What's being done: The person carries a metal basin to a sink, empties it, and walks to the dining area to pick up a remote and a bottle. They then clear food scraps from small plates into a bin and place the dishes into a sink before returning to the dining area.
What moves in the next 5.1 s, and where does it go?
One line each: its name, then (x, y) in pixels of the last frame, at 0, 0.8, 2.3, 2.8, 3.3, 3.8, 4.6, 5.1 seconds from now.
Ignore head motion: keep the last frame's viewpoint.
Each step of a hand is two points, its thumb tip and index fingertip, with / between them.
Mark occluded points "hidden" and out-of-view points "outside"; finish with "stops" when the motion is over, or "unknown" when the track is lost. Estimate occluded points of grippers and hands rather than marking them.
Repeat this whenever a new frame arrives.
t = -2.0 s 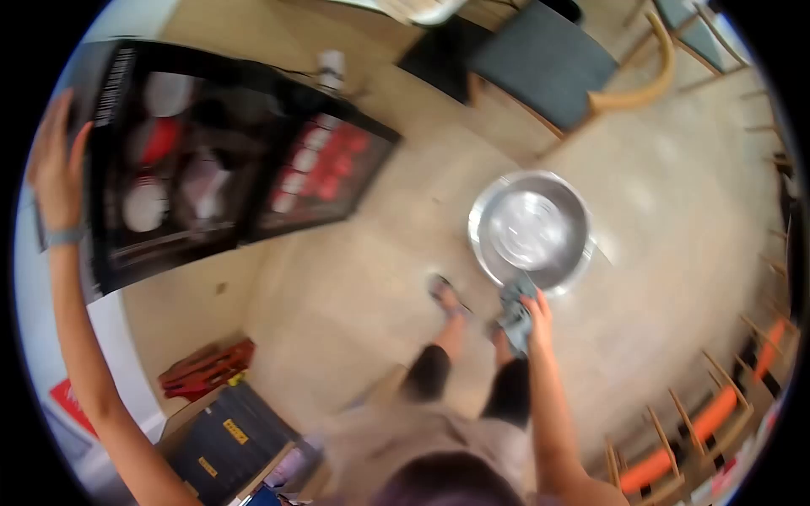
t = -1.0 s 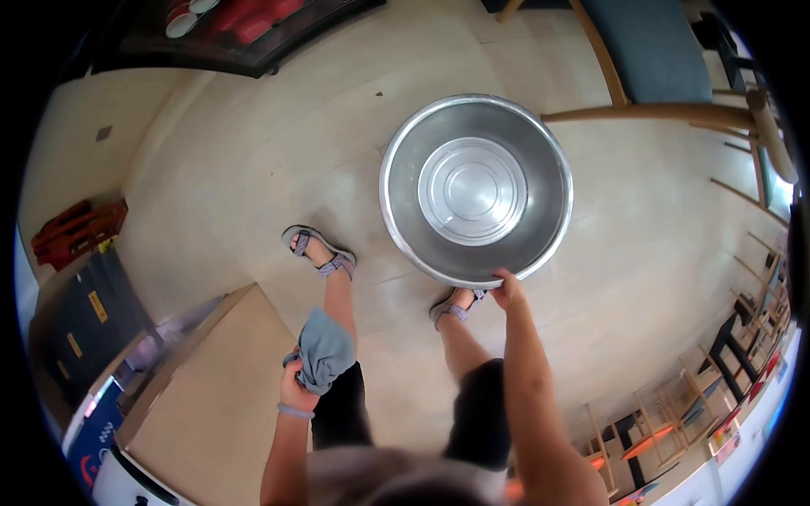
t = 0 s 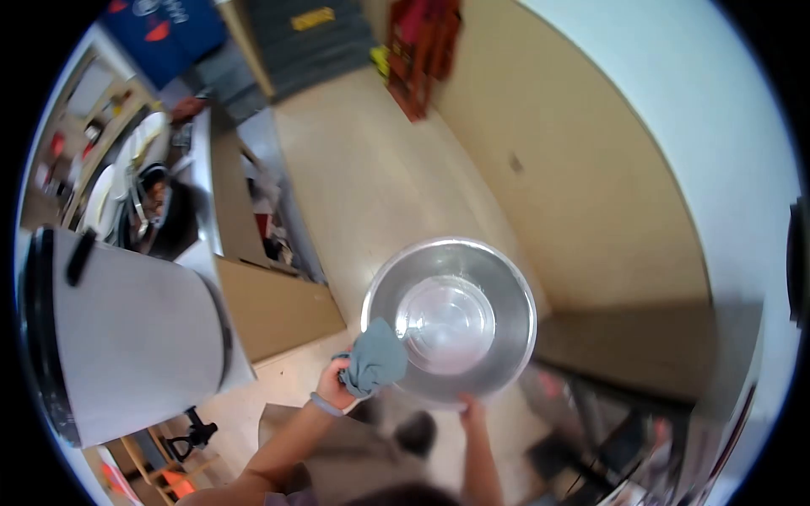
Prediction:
large steel basin: (449, 323) (304, 41) (186, 33) (199, 12) outside outside outside outside
grey-green cleaning cloth: (375, 358) (213, 116) (133, 35) (160, 16) outside outside outside outside
blue printed doorway curtain: (162, 32) (162, 32) (113, 43) hidden hidden hidden hidden hidden
left hand: (347, 357)/(365, 344) (185, 129)/(197, 119) (125, 33)/(114, 43) (155, 20)/(153, 20) outside outside outside outside
right hand: (461, 397)/(467, 386) (372, 74)/(372, 78) (208, 42)/(209, 45) (222, 20)/(223, 20) outside outside outside outside

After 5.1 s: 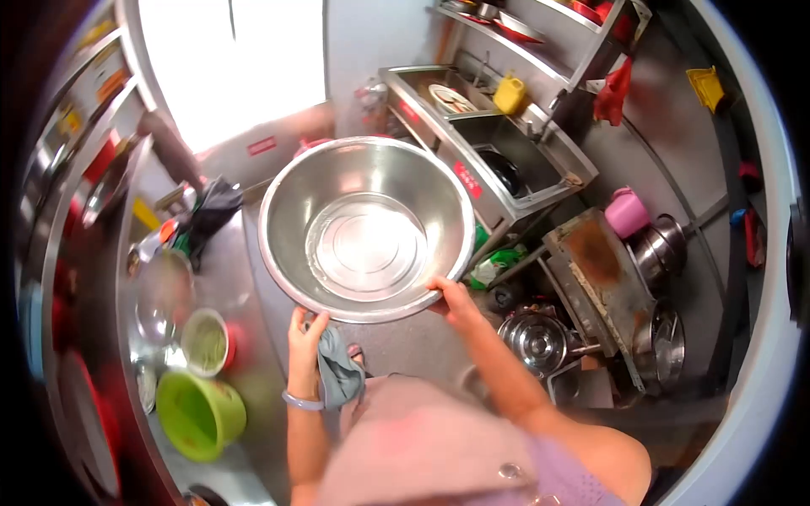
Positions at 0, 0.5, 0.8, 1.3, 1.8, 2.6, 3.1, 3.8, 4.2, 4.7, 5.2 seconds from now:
large steel basin: (367, 229) (416, 121) (457, 98) (502, 97) (500, 91) (535, 167) (606, 250) (611, 241) (611, 241) hidden hidden
grey-green cleaning cloth: (337, 369) (376, 147) (432, 91) (493, 82) (487, 81) (448, 93) (461, 140) (468, 229) (373, 394) outside outside
left hand: (325, 311)/(319, 300) (389, 118)/(388, 115) (449, 78)/(448, 75) (512, 86)/(514, 83) (502, 85)/(508, 83) (471, 93)/(478, 97) (481, 123)/(483, 126) (507, 244)/(495, 253) (459, 420)/(447, 431) outside outside
right hand: (432, 280)/(428, 280) (451, 159)/(445, 162) (469, 139)/(458, 139) (478, 135)/(469, 125) (468, 124)/(458, 114) (524, 185)/(523, 188) (591, 259)/(585, 264) (475, 218)/(490, 254) (371, 395)/(369, 427) outside outside

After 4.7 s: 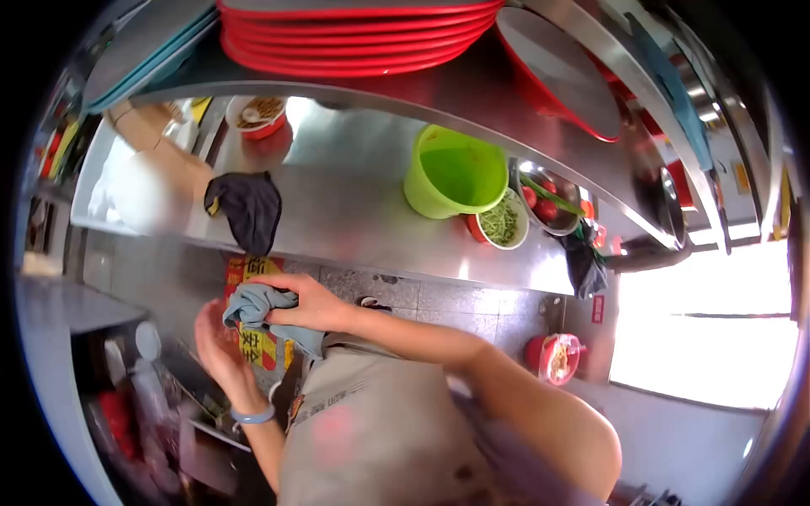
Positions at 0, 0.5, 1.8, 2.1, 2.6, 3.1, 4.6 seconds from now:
grey-green cleaning cloth: (266, 312) (224, 260) (179, 297) (174, 324) (199, 362) (202, 366) (93, 302)
red paper bowl of green vegetable strips: (499, 221) (499, 221) (455, 257) (364, 190) (385, 138) stops
small steel dish of carrot strips: (338, 72) (338, 72) (338, 72) (338, 72) (338, 72) (352, 57) hidden
left hand: (202, 315)/(207, 299) (129, 279)/(135, 261) (157, 298)/(165, 273) (157, 325)/(163, 301) (188, 374)/(189, 356) (190, 374)/(191, 358) (86, 308)/(88, 294)
right hand: (271, 318)/(252, 280) (229, 263)/(218, 227) (472, 272)/(465, 274) (382, 213)/(379, 215) (352, 80)/(349, 84) (381, 67)/(382, 68) (257, 201)/(262, 210)

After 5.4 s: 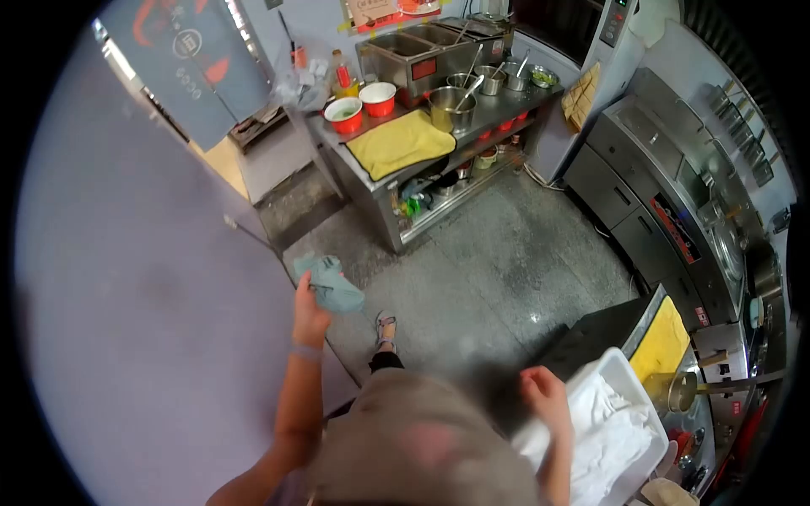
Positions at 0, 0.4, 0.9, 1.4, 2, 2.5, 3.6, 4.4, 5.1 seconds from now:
grey-green cleaning cloth: (329, 282) (374, 158) (383, 161) hidden hidden hidden hidden hidden hidden
red paper bowl of green vegetable strips: (661, 472) (661, 472) (661, 472) (661, 472) (649, 461) (665, 441) (693, 377) (650, 438) hidden
small steel dish of carrot strips: hidden hidden hidden (751, 346) (686, 453) (689, 439) (698, 381) hidden hidden
steel under-counter fridge door: hidden hidden hidden hidden (641, 403) (641, 403) (683, 348) (696, 358) (718, 394)
left hand: (310, 267)/(326, 259) (366, 140)/(359, 148) (412, 162)/(405, 163) (631, 189)/(623, 191) (723, 305)/(721, 307) (708, 389)/(705, 393) (720, 332)/(716, 333) (721, 335)/(717, 336) (731, 361)/(729, 367)
right hand: (527, 376)/(523, 375) (513, 320)/(512, 324) (627, 260)/(626, 264) (704, 282)/(700, 285) (676, 453)/(666, 455) (681, 435)/(674, 441) (696, 382)/(691, 384) (658, 433)/(652, 432) (730, 352)/(727, 356)

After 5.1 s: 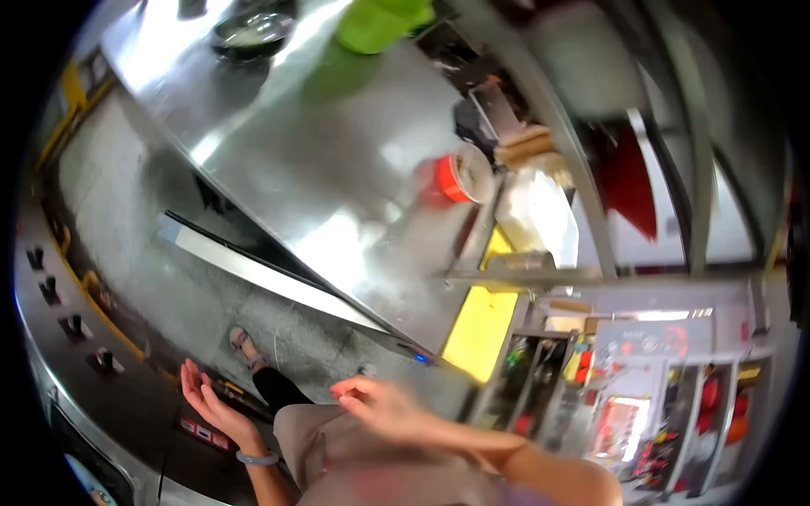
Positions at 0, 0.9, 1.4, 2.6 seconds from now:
dark-framed eyeglasses: hidden hidden (597, 386) (611, 307)
left hand: (204, 386)/(187, 365) (654, 425)/(659, 420) (595, 374)/(596, 374) (602, 306)/(602, 306)
right hand: (348, 400)/(340, 388) (643, 453)/(647, 453) (600, 394)/(602, 391) (620, 311)/(620, 313)

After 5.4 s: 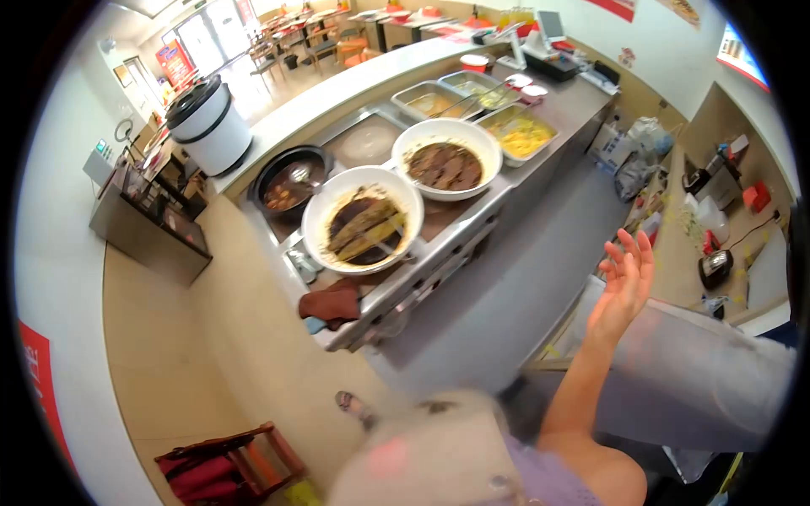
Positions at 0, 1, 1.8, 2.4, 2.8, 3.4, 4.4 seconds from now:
blue printed doorway curtain: (683, 373) (216, 409) (216, 409) hidden hidden hidden hidden
left hand: (205, 505)/outside (221, 341)/(225, 342) (386, 426)/(399, 422) outside outside unknown
right hand: (630, 255)/(641, 233) (216, 309)/(223, 301) outside outside unknown

